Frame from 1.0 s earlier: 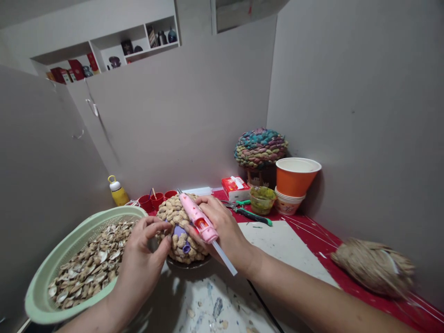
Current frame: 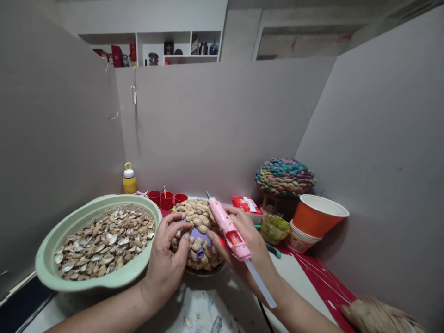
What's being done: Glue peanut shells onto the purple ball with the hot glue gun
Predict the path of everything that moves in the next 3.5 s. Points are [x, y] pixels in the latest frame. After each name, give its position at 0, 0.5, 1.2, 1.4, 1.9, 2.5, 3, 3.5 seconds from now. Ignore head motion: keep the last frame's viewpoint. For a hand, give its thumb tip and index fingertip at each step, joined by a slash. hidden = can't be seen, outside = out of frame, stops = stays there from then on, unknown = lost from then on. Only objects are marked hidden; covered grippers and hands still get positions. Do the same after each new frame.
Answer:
pink hot glue gun: [228, 228] [201, 213] [201, 215] [205, 215] [247, 231] [241, 245] [228, 245] [228, 245]
left hand: [185, 234]/[192, 230] [182, 235]/[183, 221] [182, 238]/[181, 217] [180, 237]/[182, 218] [191, 272]/[189, 243] [181, 248]/[182, 232] [184, 223]/[184, 208] [185, 223]/[185, 208]
right hand: [213, 231]/[214, 221] [192, 219]/[194, 217] [196, 224]/[194, 217] [193, 221]/[194, 216] [222, 228]/[221, 223] [219, 244]/[213, 221] [209, 246]/[202, 221] [210, 245]/[203, 221]

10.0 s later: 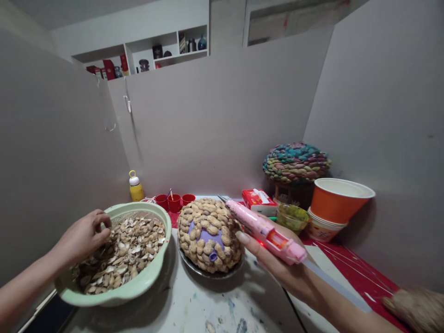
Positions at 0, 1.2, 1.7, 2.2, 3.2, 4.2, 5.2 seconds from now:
pink hot glue gun: [264, 232] hidden [268, 234] [292, 256] [267, 264] [268, 225] [267, 227]
peanut shell piece: hidden [122, 217] [118, 220] [204, 263] [229, 269] [208, 234] [207, 236]
left hand: [116, 231]/[111, 233] [128, 217]/[123, 219] [125, 220]/[121, 219] [207, 258]/[199, 254] [232, 274]/[222, 262] [207, 238]/[208, 241] [206, 238]/[205, 236]

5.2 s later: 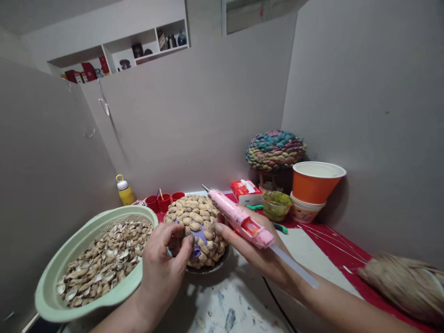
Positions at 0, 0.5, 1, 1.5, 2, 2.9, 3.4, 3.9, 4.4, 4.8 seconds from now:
pink hot glue gun: [239, 219] [240, 219] [241, 240] [220, 271] outside [264, 323] outside outside outside outside
peanut shell piece: [187, 235] [187, 237] [204, 259] [193, 288] [183, 327] [187, 272] [188, 288] [194, 291] stops
left hand: [186, 237]/[185, 235] [186, 242]/[188, 236] [199, 266]/[201, 263] [198, 300]/[192, 290] outside/[182, 314] [188, 273]/[185, 265] [187, 292]/[189, 276] [191, 297]/[192, 282] [194, 299]/[192, 285] [195, 298]/[191, 287]
right hand: [219, 224]/[223, 228] [220, 223]/[225, 227] [211, 257]/[218, 257] [191, 297]/[204, 292] outside [238, 323]/outside outside outside outside outside

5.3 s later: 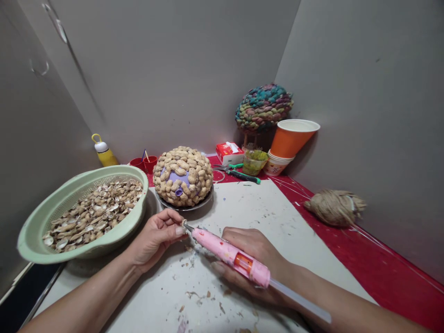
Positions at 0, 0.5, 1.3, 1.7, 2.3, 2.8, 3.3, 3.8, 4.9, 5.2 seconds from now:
pink hot glue gun: [230, 256] [229, 256] [228, 253] [228, 251] [228, 251] [228, 252] [228, 253] [227, 254] [225, 264] [226, 260]

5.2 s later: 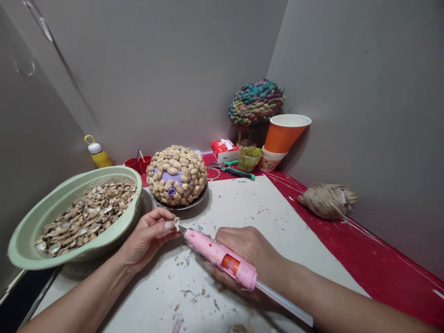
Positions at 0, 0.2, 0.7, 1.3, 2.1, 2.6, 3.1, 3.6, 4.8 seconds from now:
pink hot glue gun: [219, 258] [219, 258] [220, 258] [219, 262] [221, 262] [221, 259] [221, 256] [221, 254] [253, 179]
peanut shell piece: [176, 224] [177, 224] [175, 222] [176, 223] [178, 224] [179, 228] [179, 229] [179, 229] [151, 240]
left hand: [175, 224]/[173, 220] [176, 225]/[173, 220] [173, 222]/[170, 219] [174, 222]/[170, 219] [177, 223]/[173, 220] [178, 226]/[174, 223] [178, 227]/[174, 223] [179, 227]/[174, 223] [144, 243]/[138, 233]
right hand: [204, 263]/[223, 262] [204, 263]/[224, 264] [203, 264]/[225, 264] [204, 266]/[224, 265] [205, 264]/[224, 263] [204, 264]/[226, 263] [207, 257]/[227, 261] [207, 255]/[227, 261] [221, 184]/[226, 191]

